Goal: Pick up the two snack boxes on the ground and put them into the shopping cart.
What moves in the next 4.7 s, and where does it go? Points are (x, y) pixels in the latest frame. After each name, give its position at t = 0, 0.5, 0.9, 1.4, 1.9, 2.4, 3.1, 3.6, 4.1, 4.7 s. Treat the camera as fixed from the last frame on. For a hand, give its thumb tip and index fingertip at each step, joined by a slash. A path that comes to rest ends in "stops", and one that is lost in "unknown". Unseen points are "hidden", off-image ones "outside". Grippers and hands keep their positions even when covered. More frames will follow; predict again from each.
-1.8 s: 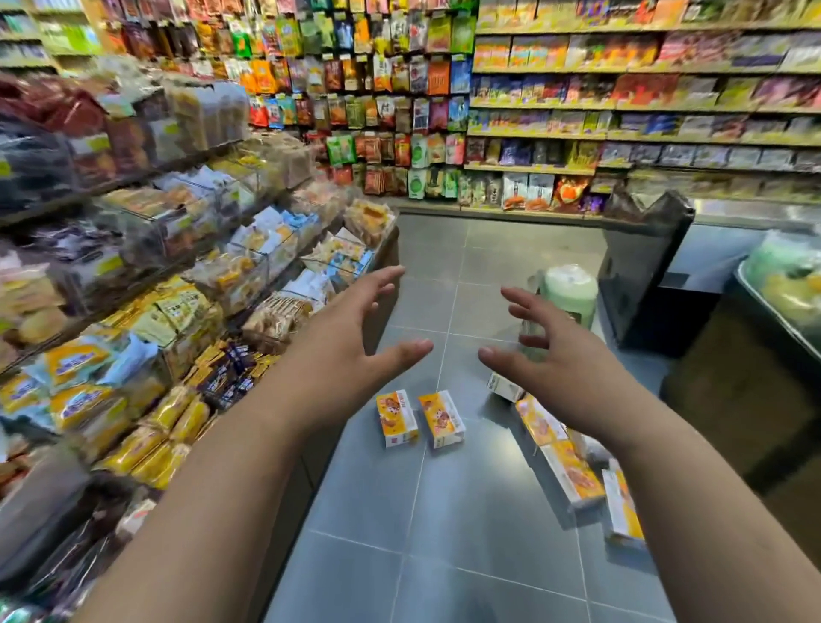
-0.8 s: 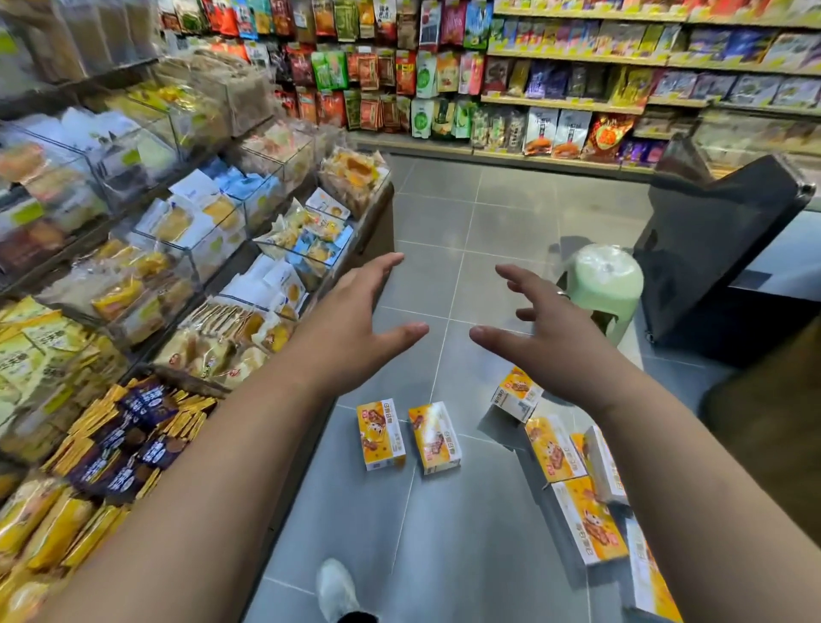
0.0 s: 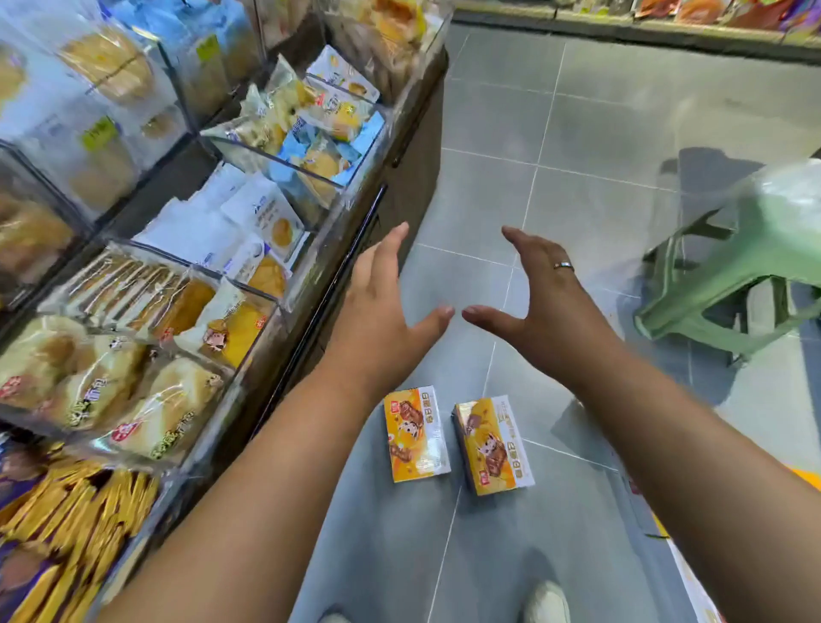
yellow and white snack box: (417, 434) (417, 434) (417, 434) (418, 433) (407, 400) (413, 335) hidden hidden hidden hidden
left hand: (446, 303)/(402, 217) (411, 409)/(380, 375) (410, 450)/(376, 425) (422, 469)/(397, 443) (402, 426)/(376, 405) (401, 389)/(358, 350) unknown
right hand: (467, 304)/(508, 224) (420, 390)/(436, 348) (410, 414)/(419, 374) (413, 432)/(416, 383) (406, 397)/(416, 350) (406, 336)/(430, 253) unknown

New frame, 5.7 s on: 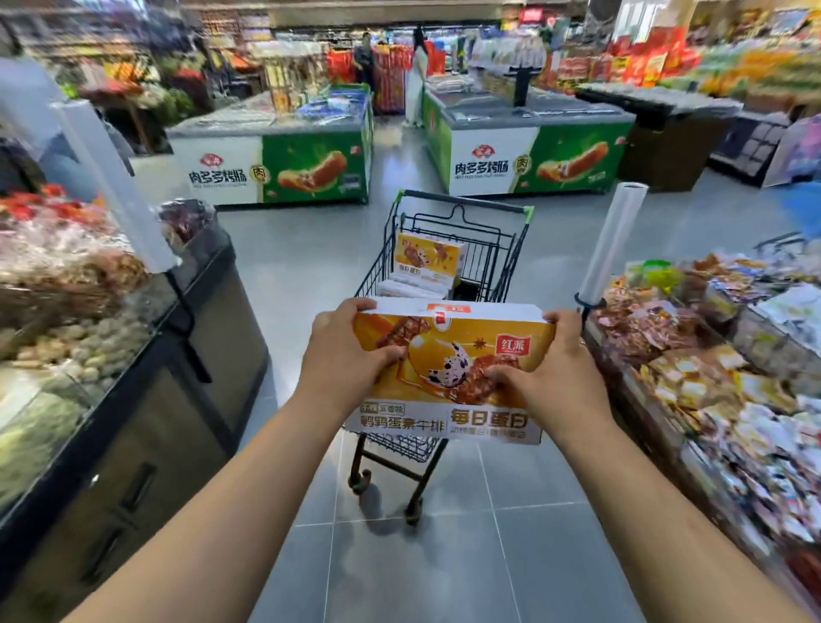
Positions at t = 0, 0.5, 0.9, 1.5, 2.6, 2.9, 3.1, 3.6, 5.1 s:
yellow and white snack box: (449, 370) (407, 316) (408, 284) (414, 278) (408, 277) (408, 277) (408, 277) hidden hidden
left hand: (396, 338)/(369, 294) (366, 274)/(353, 247) (375, 245)/(366, 227) (388, 244)/(385, 233) (433, 254)/(442, 237) (466, 270)/(483, 248) (497, 326)/(524, 299) outside unknown
right hand: (478, 360)/(534, 313) (421, 284)/(454, 261) (430, 250)/(444, 237) (419, 244)/(435, 236) (437, 256)/(463, 245) (475, 283)/(515, 273) (510, 341)/(567, 335) outside unknown

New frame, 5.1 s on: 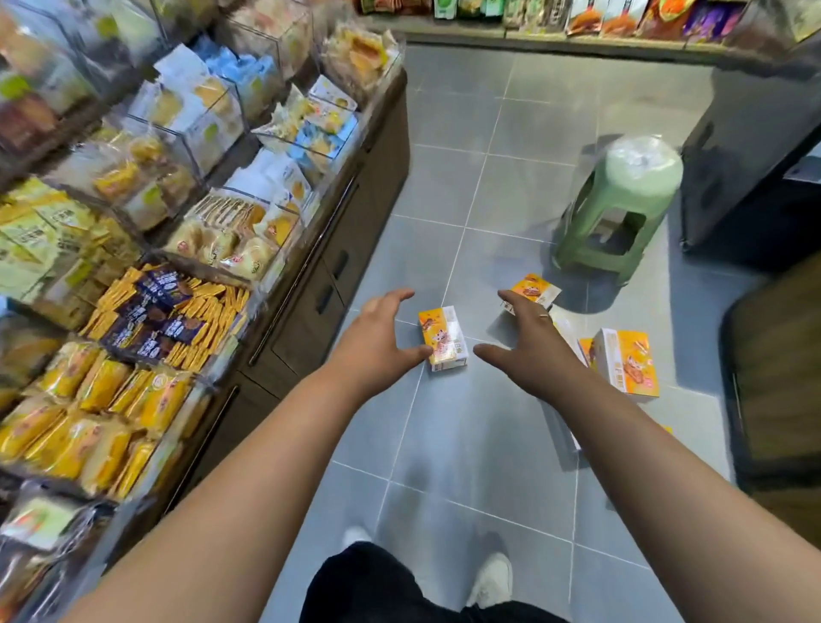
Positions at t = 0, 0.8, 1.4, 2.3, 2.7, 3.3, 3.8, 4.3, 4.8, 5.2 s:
yellow and white snack box: (443, 338) (443, 338) (443, 338) (436, 297) (432, 230) (463, 67) outside outside hidden hidden
left hand: (431, 345)/(412, 285) (411, 254)/(408, 227) (427, 316)/(423, 291) (423, 290)/(414, 269) (413, 222)/(401, 196) (435, 41)/outside outside outside unknown
right hand: (475, 345)/(500, 289) (439, 278)/(475, 261) (440, 336)/(472, 331) (436, 306)/(464, 300) (431, 243)/(470, 231) (469, 103)/(542, 64) (710, 17)/outside unknown

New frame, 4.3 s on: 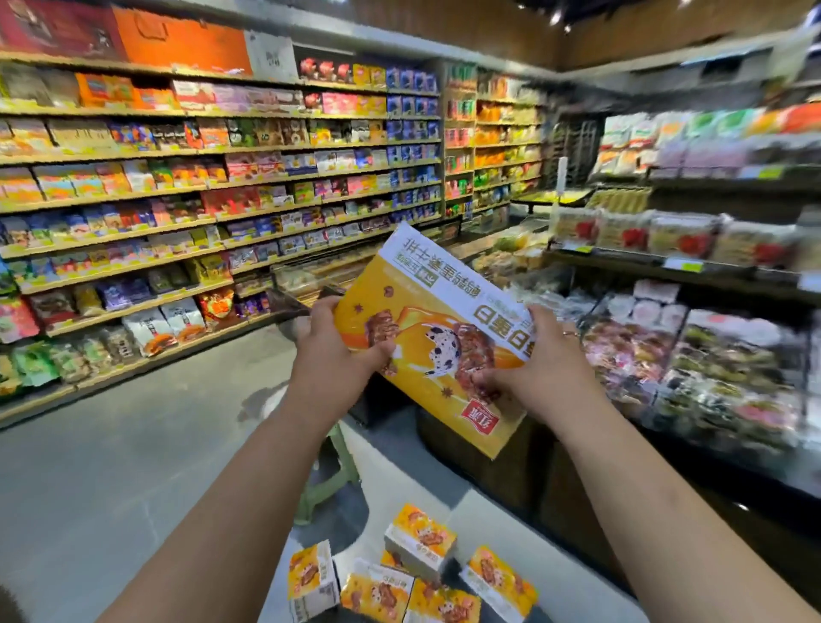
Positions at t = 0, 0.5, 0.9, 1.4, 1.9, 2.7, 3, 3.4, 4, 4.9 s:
yellow and white snack box: (436, 339) (637, 400) outside hidden hidden hidden hidden hidden hidden hidden
left hand: (396, 338)/(345, 294) (578, 389)/(529, 317) outside unknown
right hand: (476, 372)/(530, 300) (688, 466)/(811, 395) outside unknown

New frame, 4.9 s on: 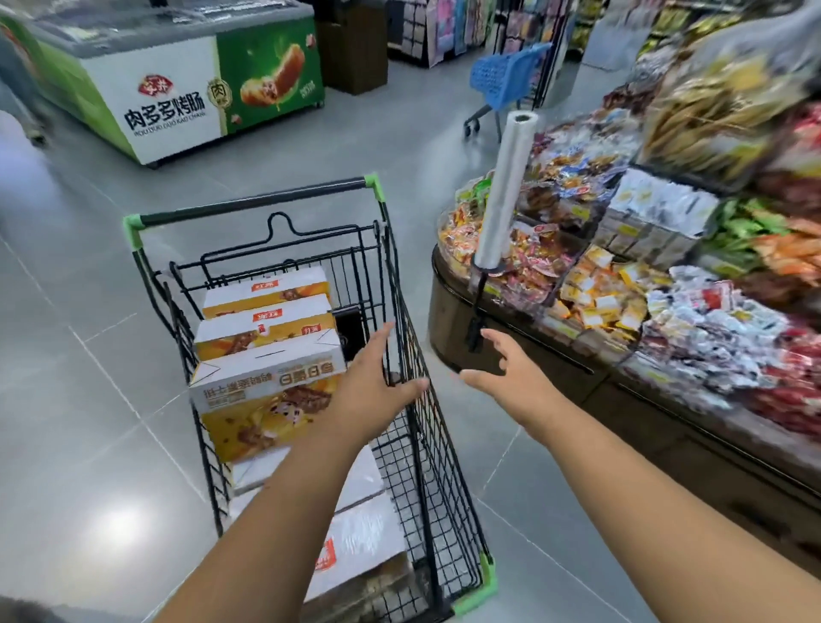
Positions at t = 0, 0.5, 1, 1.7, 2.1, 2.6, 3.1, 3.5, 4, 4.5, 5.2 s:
left hand: (428, 377)/(390, 313) outside outside unknown
right hand: (461, 369)/(480, 327) outside outside unknown

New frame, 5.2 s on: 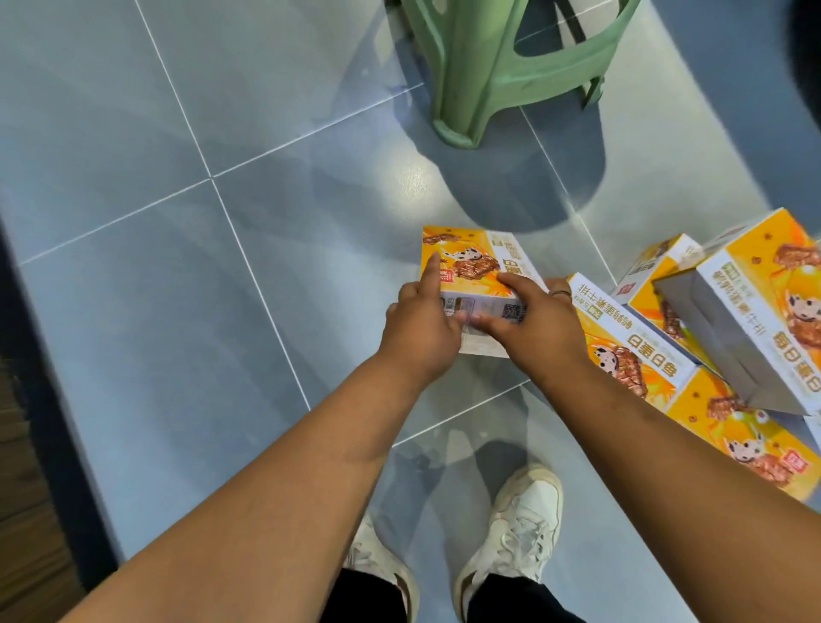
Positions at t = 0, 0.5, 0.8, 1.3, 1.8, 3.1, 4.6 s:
yellow and white snack box: (480, 285) (531, 166) hidden hidden hidden hidden hidden
left hand: (459, 313)/(433, 248) (502, 161)/outside unknown
right hand: (474, 311)/(502, 270) (569, 121)/outside unknown

